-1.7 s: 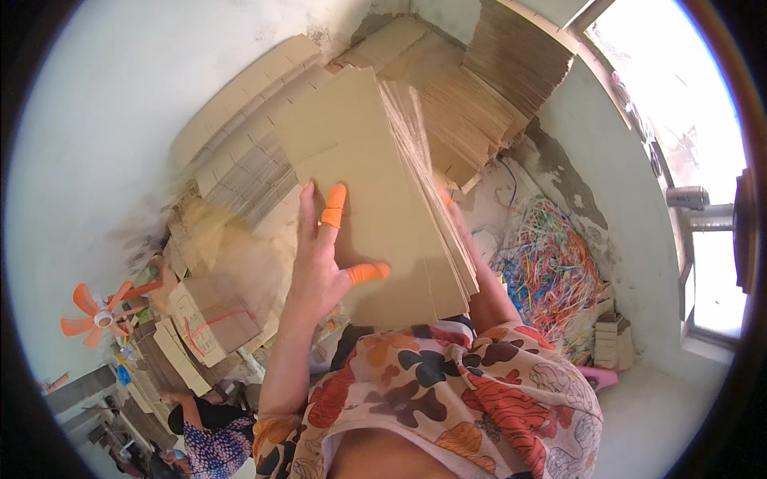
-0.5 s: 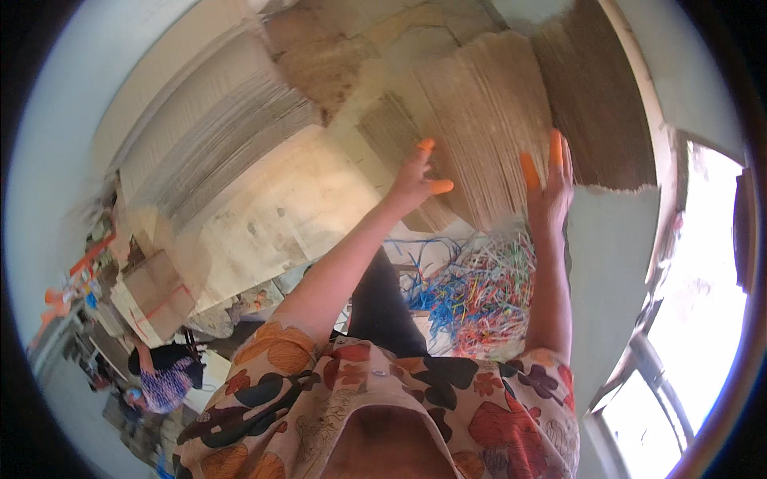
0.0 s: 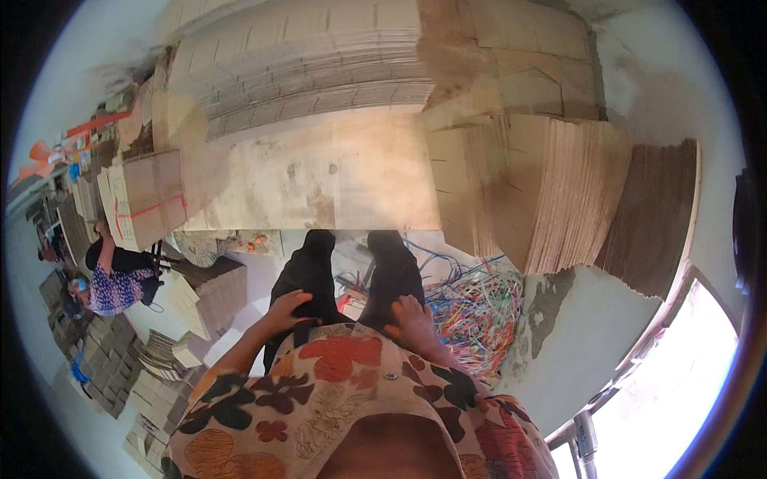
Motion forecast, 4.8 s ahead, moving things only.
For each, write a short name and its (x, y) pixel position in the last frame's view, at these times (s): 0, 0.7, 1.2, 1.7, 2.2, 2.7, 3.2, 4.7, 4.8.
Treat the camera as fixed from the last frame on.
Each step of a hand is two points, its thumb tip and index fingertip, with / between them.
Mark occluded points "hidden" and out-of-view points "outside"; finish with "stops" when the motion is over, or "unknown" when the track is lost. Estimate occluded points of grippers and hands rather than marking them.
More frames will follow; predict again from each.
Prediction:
small stool: (352, 295) (352, 295) (374, 299) (357, 276) hidden hidden hidden hidden hidden
left hand: (308, 316)/(309, 298) (277, 358)/(273, 362) (289, 307)/(278, 294) (298, 295)/(291, 276) (294, 283)/(280, 272) (264, 455)/(259, 476) outside (295, 253)/(289, 253) (307, 237)/(300, 237)
right hand: (390, 324)/(397, 306) (389, 358)/(390, 357) (369, 317)/(369, 302) (355, 279)/(358, 274) (328, 278)/(320, 268) outside outside (464, 226)/(484, 227) (468, 214)/(491, 212)

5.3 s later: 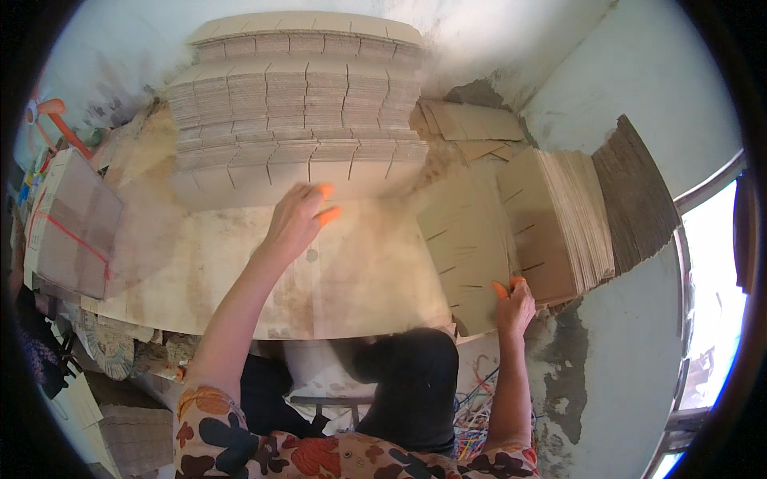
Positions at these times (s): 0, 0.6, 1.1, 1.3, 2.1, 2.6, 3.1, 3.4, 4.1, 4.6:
short slotted cardboard divider: (473, 245) (517, 189) (472, 169) (467, 178) (450, 165) (439, 171) (428, 175) (414, 182) (421, 175) (423, 184)
long slotted cardboard strip: (294, 183) (294, 183) (302, 187) (300, 191) (294, 203) (296, 229) (296, 234) (302, 241) (342, 265) (341, 275)
long slotted cardboard strip: hidden hidden hidden hidden hidden (293, 181) (293, 181) (293, 181) (293, 181) (309, 193)
left hand: (335, 211)/(326, 194) (359, 169)/(360, 161) (360, 181)/(358, 179) (363, 188)/(359, 184) (354, 196)/(357, 195) (363, 218)/(364, 216) (357, 225)/(361, 222) (379, 242)/(381, 238) (354, 167)/(359, 157) (371, 196)/(377, 191)
right hand: (498, 287)/(511, 284) (505, 260)/(531, 244) (470, 234)/(498, 212) (465, 238)/(494, 216) (452, 223)/(480, 198) (446, 230)/(471, 200) (437, 235)/(460, 204) (427, 249)/(444, 207) (417, 263)/(443, 226) (429, 271)/(444, 230)

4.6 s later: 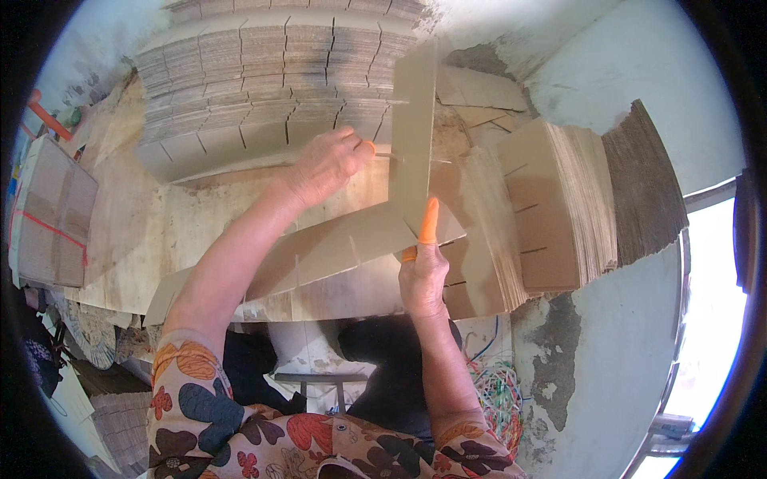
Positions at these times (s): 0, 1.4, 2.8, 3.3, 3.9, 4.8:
short slotted cardboard divider: (413, 150) (410, 169) (411, 239) (397, 297) stops
long slotted cardboard strip: (314, 256) (315, 275) (312, 317) (302, 304) (302, 304) (281, 332)
long slotted cardboard strip: (282, 159) (308, 226) (299, 271) (268, 284) stops
long slotted cardboard strip: (258, 141) (264, 145) (278, 194) (248, 202) stops
short slotted cardboard divider: hidden hidden hidden (467, 215) (494, 222) (456, 225)
left hand: (353, 162)/(359, 156) (346, 129)/(357, 119) (349, 175)/(343, 172) (310, 197)/(298, 171) (304, 311)/(297, 294) (342, 310)/(325, 275)
right hand: (417, 248)/(436, 204) (407, 273)/(427, 229) (417, 316)/(425, 265) (456, 277)/(486, 250) (509, 267)/(529, 255) (482, 303)/(525, 256)

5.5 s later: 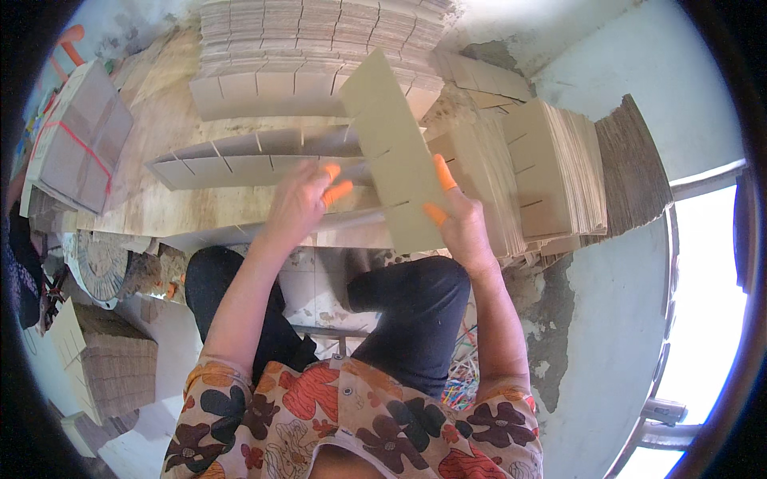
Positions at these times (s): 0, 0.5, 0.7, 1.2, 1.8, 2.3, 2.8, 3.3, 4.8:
long slotted cardboard strip: (282, 171) (286, 184) (286, 187) (299, 187) (290, 178) stops
short slotted cardboard divider: (393, 150) (380, 165) (372, 162) (368, 180) stops
short slotted cardboard divider: hidden hidden hidden hidden hidden (465, 144) (409, 175) (372, 144) (329, 166)
short slotted cardboard divider: hidden hidden hidden hidden hidden hidden (401, 182) (402, 266) hidden
left hand: (343, 186)/(337, 173) (328, 174)/(325, 166) (326, 169)/(322, 167) (328, 174)/(323, 153) (291, 205)/(284, 189) (305, 224)/(290, 208) (309, 227)/(294, 213) (310, 229)/(300, 221) (312, 220)/(305, 216)
right hand: (429, 212)/(439, 161) (417, 212)/(414, 161) (409, 208)/(409, 159) (416, 206)/(426, 178) (465, 211)/(481, 203) (505, 163)/(509, 156) (448, 179)/(450, 183) (420, 157)/(432, 144) (352, 180)/(351, 177)

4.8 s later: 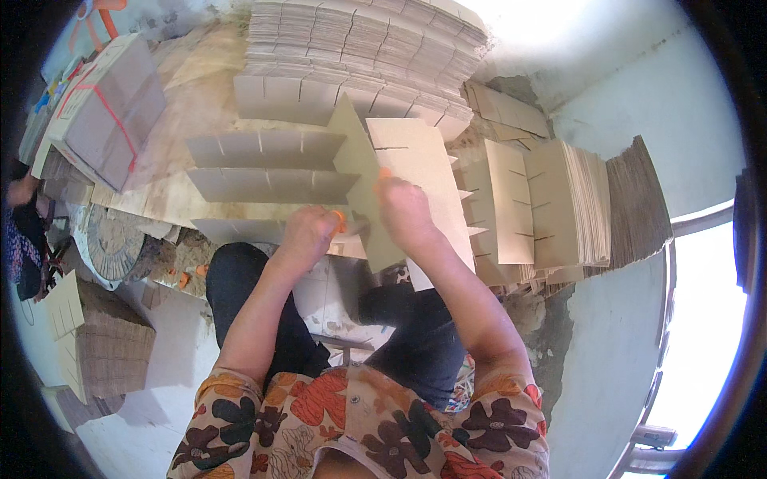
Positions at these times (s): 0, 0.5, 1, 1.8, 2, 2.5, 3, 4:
long slotted cardboard strip: (336, 236) (337, 237) (347, 236) (315, 234) stops
short slotted cardboard divider: (366, 180) (373, 196) (305, 255) stops
short slotted cardboard divider: (422, 192) (422, 192) (422, 203) (366, 162) (342, 170) (331, 188) (325, 198) hidden
left hand: (341, 229)/(335, 225) (335, 230)/(332, 222) (346, 235)/(335, 221) (304, 230)/(298, 226) (306, 229)/(300, 228) (306, 226)/(305, 222) (309, 226)/(305, 220) (271, 231)/(257, 211)
right hand: (385, 195)/(384, 192) (375, 216)/(374, 211) (445, 204)/(458, 200) (392, 167)/(405, 153) (359, 166)/(370, 165) (331, 178)/(336, 176) (350, 229)/(345, 196) (456, 216)/(468, 209)

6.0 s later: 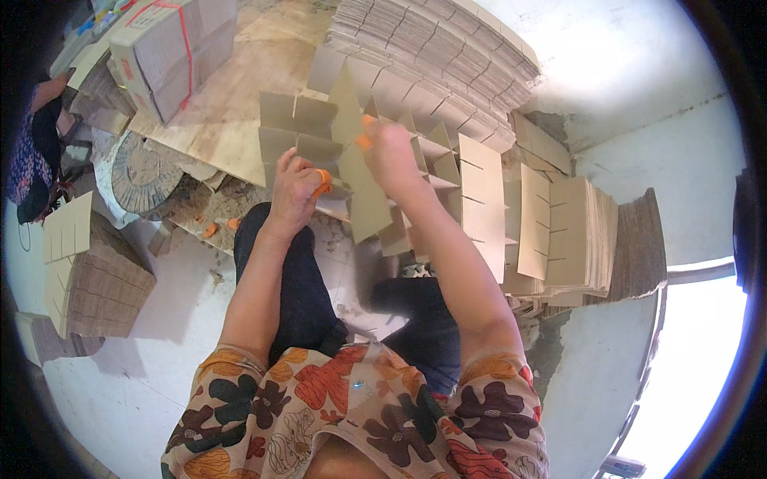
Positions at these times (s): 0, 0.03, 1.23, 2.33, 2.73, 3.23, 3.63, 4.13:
long slotted cardboard strip: (340, 201) (340, 201) (384, 214) (334, 197) (371, 214) (363, 212) (361, 217) (377, 211)
short slotted cardboard divider: (483, 206) (483, 206) (478, 212) (394, 139) (321, 129) (310, 145) (313, 163) (304, 159)
left hand: (324, 186)/(327, 181) (324, 186)/(327, 181) (324, 187)/(314, 167) (289, 177)/(288, 165) (293, 181)/(291, 170) (294, 180)/(293, 171) (296, 179)/(295, 169) (287, 181)/(286, 162)
right hand: (366, 141)/(367, 138) (363, 143)/(363, 140) (494, 216)/(509, 217) (420, 133)/(438, 112) (335, 111)/(345, 101) (321, 124)/(324, 119) (306, 143)/(311, 140) (303, 154)/(310, 142)

